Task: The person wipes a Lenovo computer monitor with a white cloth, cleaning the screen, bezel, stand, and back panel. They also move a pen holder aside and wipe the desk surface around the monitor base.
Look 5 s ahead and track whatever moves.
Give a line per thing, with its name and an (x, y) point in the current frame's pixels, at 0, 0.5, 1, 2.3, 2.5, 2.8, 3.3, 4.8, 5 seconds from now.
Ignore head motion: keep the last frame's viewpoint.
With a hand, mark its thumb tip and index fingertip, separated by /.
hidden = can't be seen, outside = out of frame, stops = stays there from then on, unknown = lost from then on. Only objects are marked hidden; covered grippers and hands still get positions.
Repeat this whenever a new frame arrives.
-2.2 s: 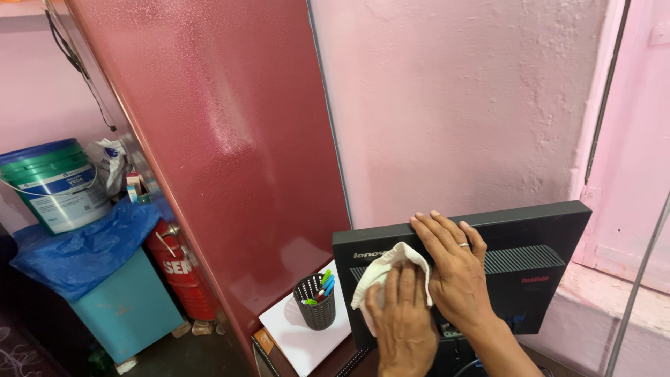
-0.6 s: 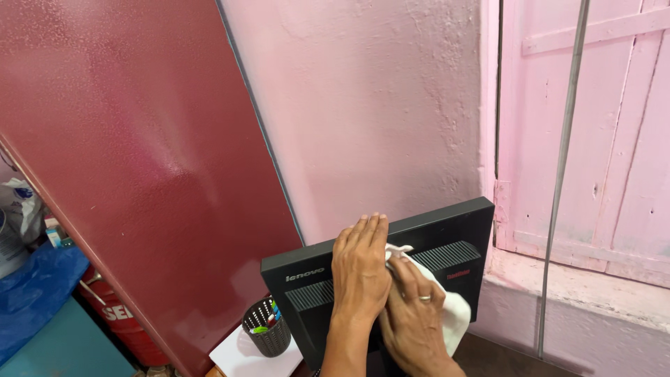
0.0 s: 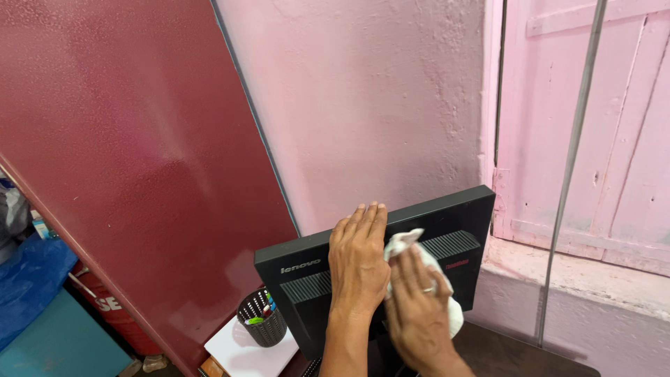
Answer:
white cloth with pink edging: (424, 268) (421, 268) (427, 264) (470, 235) (478, 220) (458, 238) (469, 284) (474, 287) (477, 266)
left hand: (373, 235)/(378, 205) (372, 234)/(378, 203) (367, 233)/(378, 204) (367, 241)/(383, 209) (369, 242)/(381, 208) (397, 236)/(401, 198) (436, 225)/(449, 189) stops
right hand: (389, 292)/(399, 254) (389, 294)/(391, 260) (399, 288)/(402, 254) (452, 227)/(445, 202) (462, 227)/(460, 193) (449, 232)/(450, 199) (479, 269)/(477, 259) (480, 271)/(485, 260) (485, 252)/(489, 242)

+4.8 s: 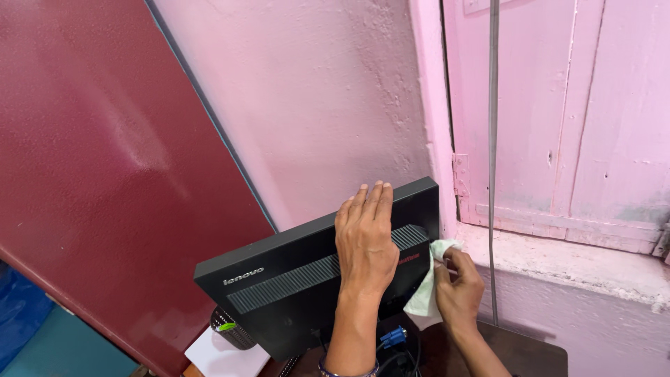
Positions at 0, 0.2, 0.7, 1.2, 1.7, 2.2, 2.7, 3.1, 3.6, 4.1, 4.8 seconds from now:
white cloth with pink edging: (431, 276) (430, 256) (431, 254) (457, 306) (432, 353) (415, 369) (369, 347) (360, 263) (412, 244) (327, 275) (302, 284)
left hand: (371, 222)/(384, 184) (371, 223)/(385, 185) (374, 222)/(386, 184) (370, 247)/(379, 200) (400, 333)/(401, 329) (397, 364)/(411, 364) (352, 328)/(346, 304) (389, 281)/(377, 257) (432, 264)/(432, 237) (368, 284)/(355, 257) (340, 291)/(319, 264)
right hand: (437, 261)/(442, 248) (438, 241)/(441, 232) (439, 239)/(439, 228) (471, 290)/(453, 279) (443, 296)/(428, 304) (416, 301)/(414, 310) (430, 273)/(426, 270) (454, 204)/(442, 192) (447, 195)/(429, 190) (349, 233)/(338, 205) (319, 239)/(305, 215)

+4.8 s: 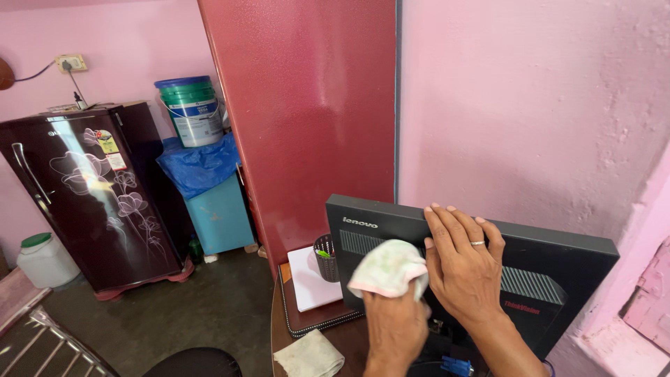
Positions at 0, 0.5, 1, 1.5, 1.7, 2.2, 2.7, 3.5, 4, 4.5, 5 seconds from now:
white cloth with pink edging: (388, 269) (346, 254) (371, 287) (381, 298) (350, 283) (377, 294) (496, 333) (349, 269) (340, 271) (336, 274) (331, 259)
left hand: (419, 300)/(414, 261) (367, 268)/(346, 248) (417, 291)/(400, 282) (427, 296)/(404, 288) (392, 279)/(363, 271) (432, 299)/(406, 290) (559, 363)/(529, 323) (396, 270)/(361, 252) (342, 269)/(332, 254) (336, 277)/(333, 257) (332, 268)/(334, 245)
right hand: (430, 239)/(430, 208) (431, 241)/(430, 211) (434, 242)/(430, 210) (434, 238)/(432, 209) (432, 242)/(428, 210) (534, 268)/(526, 237) (572, 278)/(552, 245) (494, 268)/(496, 234) (398, 250)/(397, 209) (376, 245)/(366, 206) (376, 240)/(367, 205)

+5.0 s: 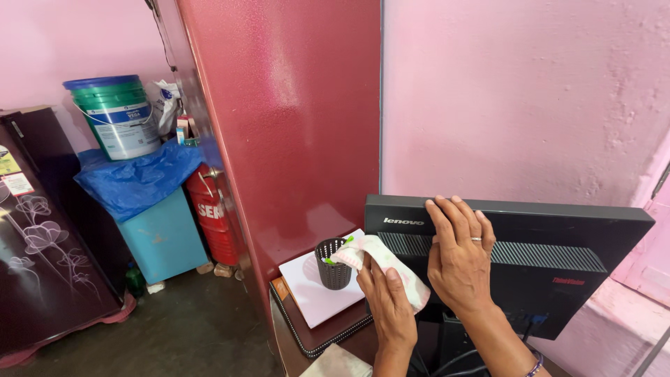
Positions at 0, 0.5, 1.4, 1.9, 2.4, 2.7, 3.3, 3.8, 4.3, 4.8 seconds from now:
white cloth with pink edging: (381, 264) (379, 259) (381, 269) (379, 261) (376, 249) (376, 234) (374, 242) (374, 252) (372, 262) (373, 298)
left hand: (390, 273)/(376, 249) (380, 268)/(373, 242) (377, 269)/(368, 250) (389, 265)/(375, 243) (372, 245)/(373, 239) (372, 234)/(375, 227) (370, 242)/(375, 235) (369, 248)/(377, 248) (369, 259)/(376, 259) (367, 291)/(364, 281)
right hand: (439, 237)/(431, 202) (436, 236)/(430, 202) (443, 235)/(430, 201) (450, 233)/(429, 200) (454, 233)/(432, 200) (454, 235)/(432, 201) (455, 236)/(432, 202) (454, 235)/(433, 201) (456, 241)/(435, 204) (480, 289)/(469, 256)

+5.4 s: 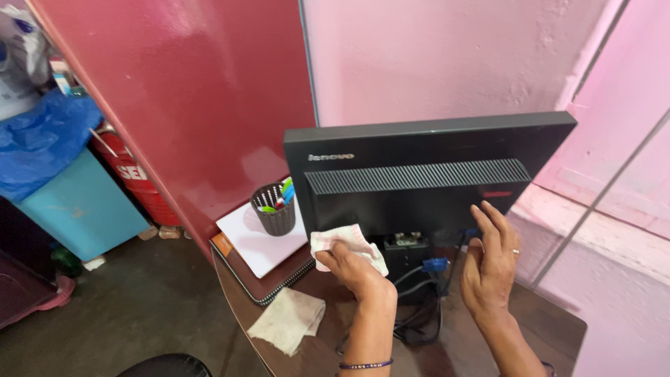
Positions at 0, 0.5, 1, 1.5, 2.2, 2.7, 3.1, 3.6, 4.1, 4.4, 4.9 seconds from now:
white cloth with pink edging: (348, 246) (409, 234) (478, 231) (501, 203) (480, 259) (477, 262) (478, 253) (488, 256) (480, 252) (479, 252) (487, 248)
left hand: (336, 246)/(330, 236) (436, 244)/(397, 226) (506, 268)/(502, 232) (494, 225)/(501, 204) (526, 279)/(506, 240) (512, 278)/(490, 241) (514, 273)/(494, 243) (523, 281)/(499, 250) (501, 267)/(467, 232) (507, 271)/(466, 236) (491, 274)/(482, 244)
right hand: (477, 245)/(474, 210) (502, 252)/(504, 218) (535, 252)/(532, 224) (571, 232)/(545, 216) (523, 242)/(498, 237) (496, 250)/(488, 247) (495, 244)/(496, 232) (497, 234)/(506, 243) (497, 234)/(500, 237) (497, 234)/(500, 235) (497, 234)/(505, 241)

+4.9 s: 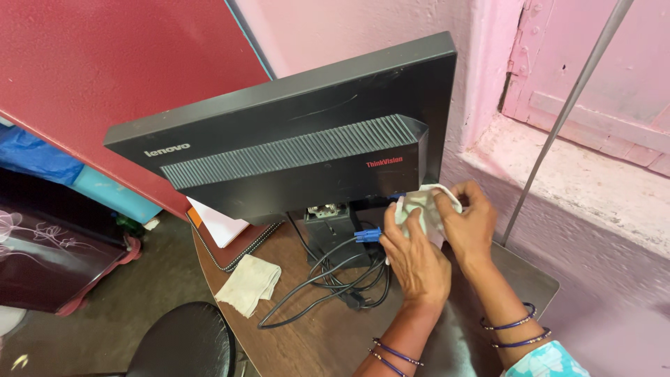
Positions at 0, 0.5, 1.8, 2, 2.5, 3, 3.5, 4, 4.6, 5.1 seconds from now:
white cloth with pink edging: (425, 212) (429, 208) (428, 232) (424, 231) (430, 243) (406, 223) (399, 222) (405, 223) (410, 224) (400, 224)
left hand: (427, 242)/(414, 209) (419, 222)/(413, 214) (403, 222)/(402, 218) (394, 235)/(396, 217) (422, 284)/(420, 255) (413, 276)/(412, 245) (407, 277)/(407, 244) (407, 281)/(406, 243) (408, 282)/(408, 252) (406, 279)/(408, 245)
right hand: (440, 193)/(451, 200) (427, 197)/(432, 195) (417, 225)/(418, 218) (429, 224)/(423, 222) (429, 222)/(435, 216) (412, 211)/(429, 203) (408, 193)/(413, 191) (418, 186)/(429, 190) (423, 193)/(431, 194) (411, 191)/(419, 192)

